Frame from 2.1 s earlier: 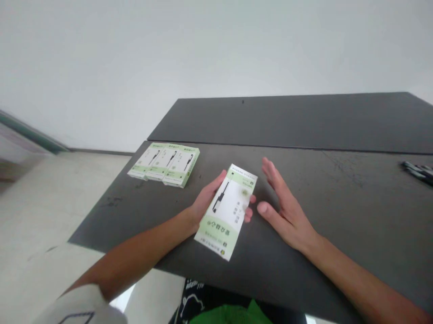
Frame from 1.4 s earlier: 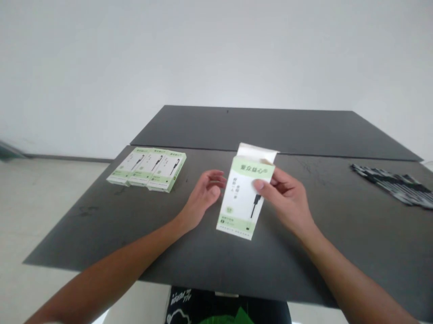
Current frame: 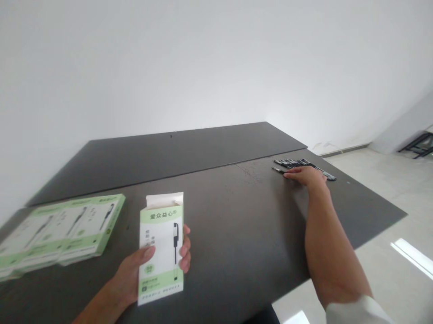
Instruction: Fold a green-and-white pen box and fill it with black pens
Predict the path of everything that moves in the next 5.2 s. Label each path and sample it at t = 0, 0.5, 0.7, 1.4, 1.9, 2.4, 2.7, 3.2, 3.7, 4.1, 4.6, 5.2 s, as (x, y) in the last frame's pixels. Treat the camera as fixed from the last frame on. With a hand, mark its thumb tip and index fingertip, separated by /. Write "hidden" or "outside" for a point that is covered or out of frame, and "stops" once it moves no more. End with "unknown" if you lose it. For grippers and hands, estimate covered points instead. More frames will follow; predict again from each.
green-and-white pen box: (162, 252) (172, 245) (176, 249) (182, 253) (184, 254) (185, 256) (184, 258) (186, 263) (174, 253) (175, 255) (176, 257) (183, 250)
black gel pen: (287, 174) (226, 162) (215, 177) (193, 208) (189, 212) (186, 217) hidden hidden hidden hidden hidden hidden
black gel pen: hidden hidden hidden hidden hidden hidden hidden hidden hidden hidden (286, 170) (207, 162)
left hand: (153, 249)/(187, 232) (165, 257)/(196, 236) (172, 269)/(200, 241) (184, 284)/(204, 249) (188, 290)/(204, 262) (191, 296)/(207, 258) (191, 300)/(205, 271) (185, 313)/(208, 261) (176, 263)/(197, 237) (175, 266)/(198, 240) (175, 273)/(199, 244) (180, 279)/(204, 242)
right hand: (288, 161)/(290, 164) (223, 162)/(219, 157) (215, 177)/(212, 170) (188, 220)/(192, 210) (193, 223)/(191, 179) (191, 215)/(188, 205) (188, 227)/(185, 221) (220, 195)/(208, 187) (285, 162)/(290, 160) (288, 169)/(294, 167) (288, 170)/(292, 169) (203, 168)/(203, 170)

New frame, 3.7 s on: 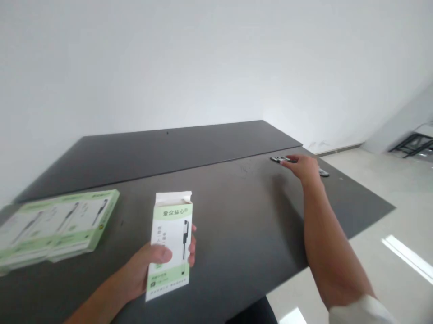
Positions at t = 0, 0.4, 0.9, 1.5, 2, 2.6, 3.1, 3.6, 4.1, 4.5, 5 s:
green-and-white pen box: (170, 248) (171, 250) (172, 251) (179, 244) (181, 244) (178, 246) (179, 247) (171, 233) (165, 225) (165, 230) (164, 232)
black gel pen: hidden hidden (282, 168) (203, 154) (201, 176) (182, 196) (173, 209) hidden hidden hidden hidden
left hand: (172, 256)/(194, 232) (171, 260)/(195, 235) (171, 267)/(196, 239) (176, 272)/(201, 237) (181, 278)/(203, 240) (182, 281)/(201, 246) (185, 279)/(201, 256) (172, 250)/(192, 219) (166, 230)/(184, 210) (170, 234)/(183, 213) (168, 234)/(185, 214)
right hand: (281, 159)/(287, 157) (284, 167)/(290, 164) (284, 167)/(288, 166) (200, 159)/(200, 162) (193, 181)/(196, 180) (181, 210)/(184, 190) (182, 216)/(172, 202) (204, 182)/(200, 172) (275, 157)/(280, 148) (290, 171)/(295, 166) (288, 163)/(291, 162)

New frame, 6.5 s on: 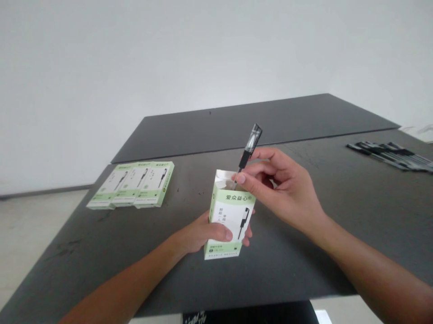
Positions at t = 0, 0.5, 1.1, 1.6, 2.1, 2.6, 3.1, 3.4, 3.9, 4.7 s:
green-and-white pen box: (229, 218) (229, 219) (210, 208) (203, 206) (202, 209) (209, 205) (225, 201) (229, 202) (224, 200) (225, 201)
black gel pen: (244, 162) (240, 170) hidden hidden hidden hidden hidden hidden hidden hidden
black gel pen: hidden hidden hidden hidden hidden (374, 149) (308, 116) (295, 145) (234, 178) (229, 184)
left hand: (233, 241)/(250, 214) (234, 242)/(248, 220) (230, 232)/(234, 206) (222, 218)/(224, 196) (218, 211)/(221, 199) (224, 214)/(226, 201) (234, 221)/(234, 201) (236, 224)/(233, 193) (234, 223)/(233, 199) (235, 226)/(233, 207)
right hand: (238, 181)/(245, 162) (240, 185)/(236, 162) (372, 143)/(330, 122) (335, 111)/(335, 108) (372, 160)/(386, 160) (366, 144)/(373, 151) (286, 136)/(277, 140) (266, 169)/(264, 165) (231, 199)/(234, 170) (226, 197)/(226, 169)

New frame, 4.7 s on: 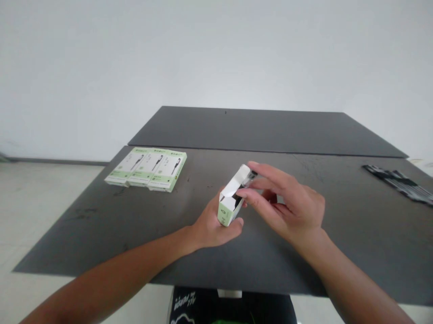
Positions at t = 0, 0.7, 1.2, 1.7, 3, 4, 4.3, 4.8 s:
green-and-white pen box: (234, 196) (231, 201) (214, 206) (209, 207) (232, 195) (233, 198) stops
black gel pen: hidden hidden hidden hidden (303, 146) (251, 177) (249, 175) hidden
left hand: (239, 220)/(241, 202) (240, 225)/(244, 191) (230, 216)/(232, 189) (229, 207)/(231, 192) (236, 213)/(240, 194) (240, 221)/(242, 206) (240, 223)/(241, 211) (238, 221)/(244, 201)
right hand: (242, 191)/(249, 166) (250, 208)/(263, 196) (334, 146)/(309, 141) (392, 185)/(405, 181) (269, 172)/(274, 163) (240, 196)/(238, 192) (240, 191)/(244, 182) (322, 160)/(330, 138)

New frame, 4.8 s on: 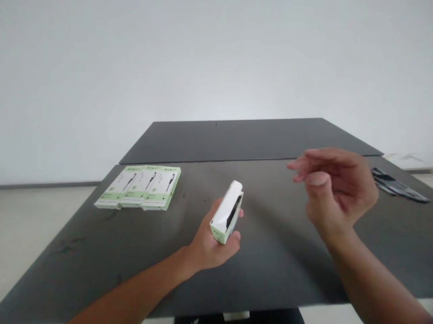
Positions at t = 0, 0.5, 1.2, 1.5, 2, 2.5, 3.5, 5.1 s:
green-and-white pen box: (227, 212) (217, 214) (220, 217) (229, 212) (234, 212) (232, 214) (231, 214) (213, 210)
black gel pen: hidden (384, 189) (363, 173) (324, 153) (304, 175) (252, 192) (244, 203) hidden
left hand: (236, 234)/(239, 212) (230, 227)/(232, 213) (233, 230)/(235, 213) (238, 235)/(241, 215) (239, 239)/(242, 214) (239, 239)/(242, 217) (237, 237)/(240, 210) (231, 227)/(231, 204)
right hand: (303, 170)/(307, 150) (375, 187)/(381, 185) (361, 171)/(365, 173) (319, 161)/(310, 170) (278, 187)/(273, 186) (239, 210)/(247, 211) (242, 210)/(244, 190) (322, 175)/(308, 152)

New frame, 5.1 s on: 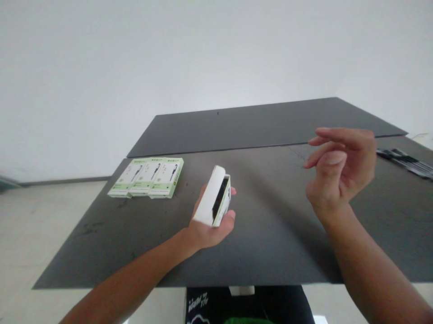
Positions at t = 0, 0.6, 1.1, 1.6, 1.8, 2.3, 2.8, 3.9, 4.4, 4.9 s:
green-and-white pen box: (214, 197) (219, 203) (221, 200) (223, 198) (224, 196) (234, 196) (233, 198) (236, 202) (234, 202) (219, 196)
black gel pen: hidden hidden (387, 163) (331, 131) (282, 130) (275, 161) (245, 176) hidden hidden hidden
left hand: (232, 212)/(231, 191) (231, 210)/(234, 195) (231, 210)/(232, 194) (234, 209)/(237, 197) (235, 211)/(238, 196) (239, 218)/(240, 196) (243, 224)/(242, 200) (245, 228)/(249, 214) (244, 227)/(246, 219) (233, 214)/(234, 192)
right hand: (324, 156)/(310, 133) (386, 163)/(395, 158) (387, 165)/(394, 162) (335, 130)/(323, 126) (283, 138)/(265, 128) (252, 178)/(256, 165) (239, 188)/(240, 182) (238, 192)/(235, 184) (238, 210)/(235, 201) (319, 160)/(303, 142)

